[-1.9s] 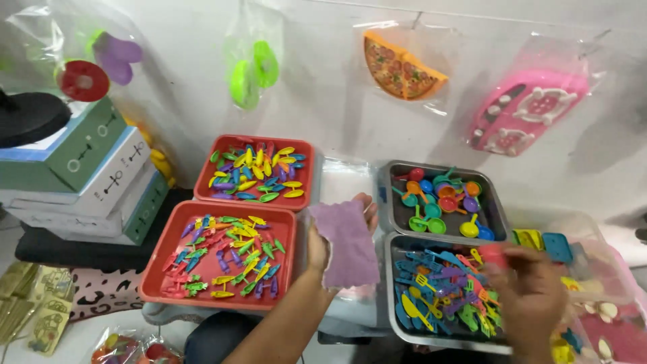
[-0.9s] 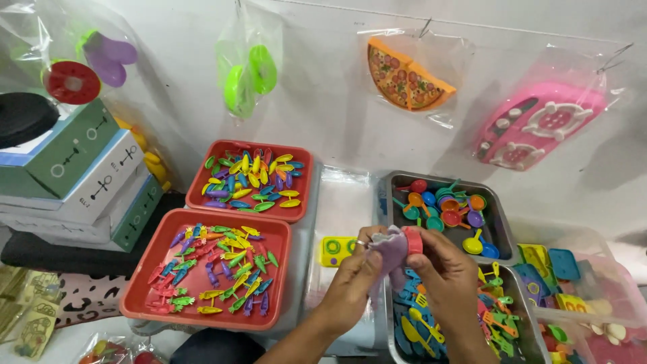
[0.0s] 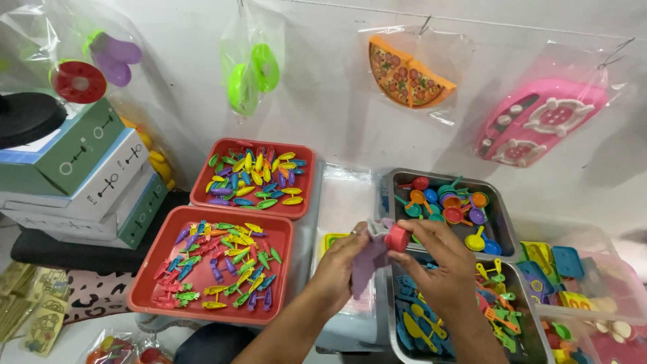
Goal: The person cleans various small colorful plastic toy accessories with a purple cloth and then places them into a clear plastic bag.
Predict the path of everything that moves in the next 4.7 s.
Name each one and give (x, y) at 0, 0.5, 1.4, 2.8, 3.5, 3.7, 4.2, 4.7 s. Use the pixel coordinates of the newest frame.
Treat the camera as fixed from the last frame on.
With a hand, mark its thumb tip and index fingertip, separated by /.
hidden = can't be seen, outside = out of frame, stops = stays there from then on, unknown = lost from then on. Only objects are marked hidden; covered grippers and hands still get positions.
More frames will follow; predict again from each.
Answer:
purple cloth: (370, 257) (376, 240) (374, 263) (370, 236) (309, 207) (309, 203) (326, 203) (329, 205)
small red toy pot: (397, 239) (401, 231) (390, 259) hidden hidden (349, 220) stops
left hand: (351, 218)/(376, 218) (343, 219)/(373, 222) (370, 241)/(386, 254) (369, 243)/(373, 240) (299, 191)/(311, 188) (294, 193)/(304, 188) (313, 192)/(320, 189) (316, 195)/(323, 193)
right hand: (401, 250)/(411, 220) (391, 253)/(400, 225) (392, 284)/(377, 253) (395, 265)/(381, 226) (355, 232)/(351, 212) (369, 234)/(368, 206) (447, 265)/(442, 256) (432, 225)/(447, 216)

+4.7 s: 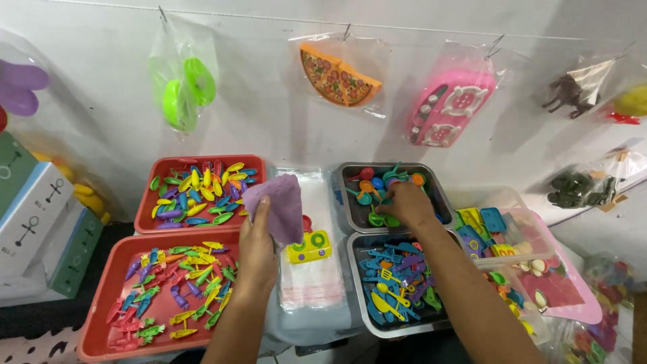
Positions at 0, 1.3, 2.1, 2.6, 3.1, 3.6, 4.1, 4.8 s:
purple cloth: (279, 207) (315, 224) (333, 231) (333, 227) (326, 223) (340, 235) (348, 244) (348, 245)
teal toy pan: hidden (325, 218) (337, 217) (344, 222) (328, 216) (340, 218) (353, 220) (356, 216)
left hand: (264, 200)/(272, 198) (318, 226)/(321, 223) (327, 227)/(327, 213) (329, 227)/(327, 221) (320, 227)/(329, 222) (331, 232)/(328, 228) (346, 236)/(341, 248) (346, 235)/(345, 242)
right hand: (378, 210)/(389, 200) (325, 226)/(326, 212) (351, 225)/(345, 221) (350, 236)/(345, 227) (345, 242)/(336, 219) (351, 229)/(348, 217) (359, 222)/(352, 210) (365, 216)/(358, 204)

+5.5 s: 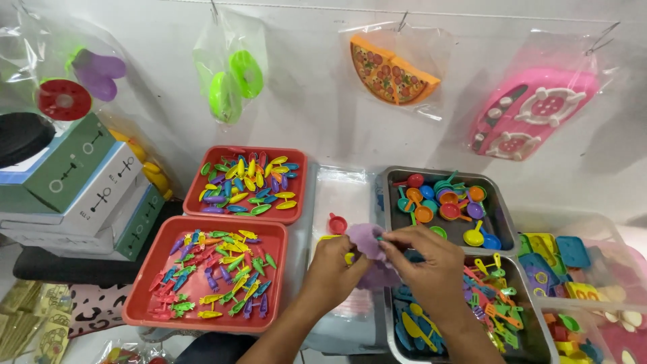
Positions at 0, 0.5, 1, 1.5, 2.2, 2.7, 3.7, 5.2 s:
purple cloth: (371, 255) (361, 242) (366, 244) (361, 254) (303, 212) (299, 208) (325, 214) (364, 237)
teal toy pan: (379, 234) (358, 221) (381, 239) (374, 239) (352, 252) (342, 222) stops
left hand: (374, 259)/(374, 259) (353, 235)/(360, 231) (358, 249)/(355, 233) (359, 250)/(351, 251) (253, 191)/(299, 183) (283, 197)/(291, 195) (314, 204)/(315, 202) (368, 246)/(370, 247)
right hand: (387, 247)/(389, 236) (388, 251)/(373, 233) (397, 261)/(391, 245) (395, 252)/(389, 244) (376, 253)/(371, 246) (375, 230)/(378, 211) (415, 289)/(423, 289) (399, 242)/(397, 232)

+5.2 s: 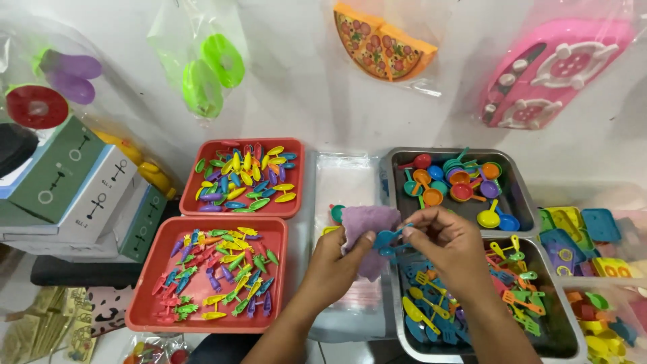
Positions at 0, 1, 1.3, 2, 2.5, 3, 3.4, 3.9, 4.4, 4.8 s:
purple cloth: (368, 235) (381, 264) (383, 268) (379, 257) (377, 263) (383, 264) (369, 256) (364, 248) (386, 257) (379, 257)
blue toy utensil set: (389, 243) (399, 244) (407, 243) (400, 266) (404, 265) (408, 265) (404, 253) (404, 232) stops
left hand: (372, 245)/(375, 245) (377, 254)/(368, 257) (385, 257)/(366, 270) (372, 252)/(378, 251) (380, 261)/(372, 261) (380, 263)/(382, 242) (375, 257)/(372, 229) (364, 245)/(360, 221) (383, 249)/(390, 237) (367, 249)/(383, 239)
right hand: (406, 238)/(404, 228) (403, 246)/(402, 238) (413, 236)/(412, 227) (401, 251)/(385, 232) (399, 249)/(390, 233) (400, 253)/(400, 245) (412, 239)/(413, 229) (424, 230)/(422, 220) (420, 228)/(419, 219) (413, 233)/(409, 228)

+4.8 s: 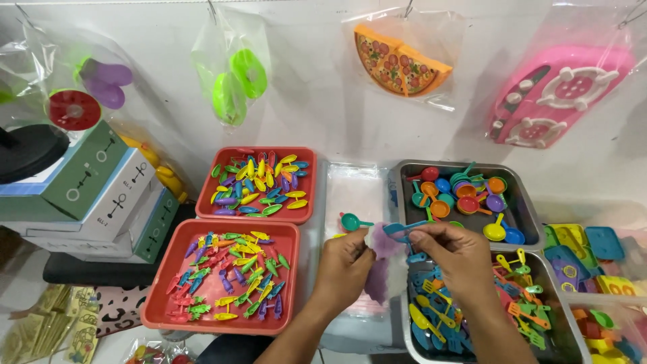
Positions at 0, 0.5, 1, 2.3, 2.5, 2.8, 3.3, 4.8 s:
blue toy utensil set: (405, 237) (404, 238) (403, 228) (407, 248) (408, 248) (407, 246) (414, 236) (398, 247)
left hand: (372, 252)/(387, 242) (371, 247)/(372, 236) (389, 256)/(395, 241) (400, 270)/(375, 281) (399, 269)/(379, 280) (398, 265)/(383, 271) (393, 261)/(389, 260) (387, 257)/(394, 249)
right hand: (416, 238)/(411, 233) (416, 243)/(412, 237) (425, 230)/(421, 225) (409, 257)/(404, 242) (412, 255)/(408, 246) (410, 252)/(409, 247) (432, 232)/(431, 222) (410, 247)/(409, 238)

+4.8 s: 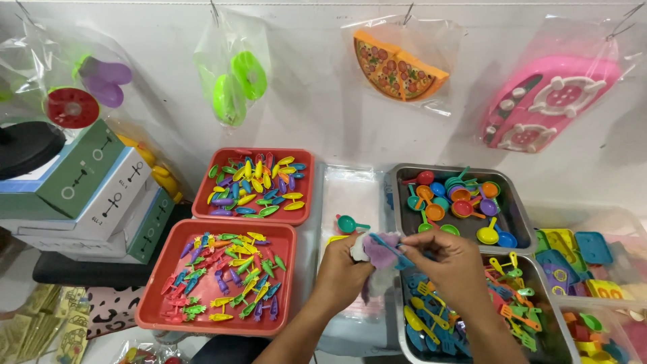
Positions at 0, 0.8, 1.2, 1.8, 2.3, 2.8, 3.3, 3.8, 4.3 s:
purple cloth: (377, 258) (379, 259) (334, 228) (312, 218) (443, 235) (438, 230) (427, 238) (427, 232) (380, 239)
blue toy utensil set: (394, 251) (404, 246) (422, 224) (369, 229) (332, 233) stops
yellow toy banana pair: hidden hidden hidden hidden hidden hidden hidden (308, 177) (369, 245)
left hand: (384, 260)/(392, 252) (379, 259)/(390, 244) (335, 233)/(339, 208) (300, 217)/(305, 208) (352, 261)/(363, 238) (249, 195)/(252, 189) (279, 204)/(295, 182) (307, 187)/(305, 185) (379, 257)/(377, 244)
right hand: (407, 250)/(406, 241) (417, 241)/(417, 231) (437, 224)/(440, 218) (378, 256)/(384, 231) (458, 227)/(452, 219) (467, 213)/(457, 202) (455, 216)/(443, 214) (450, 221)/(438, 213) (450, 237)/(390, 252)

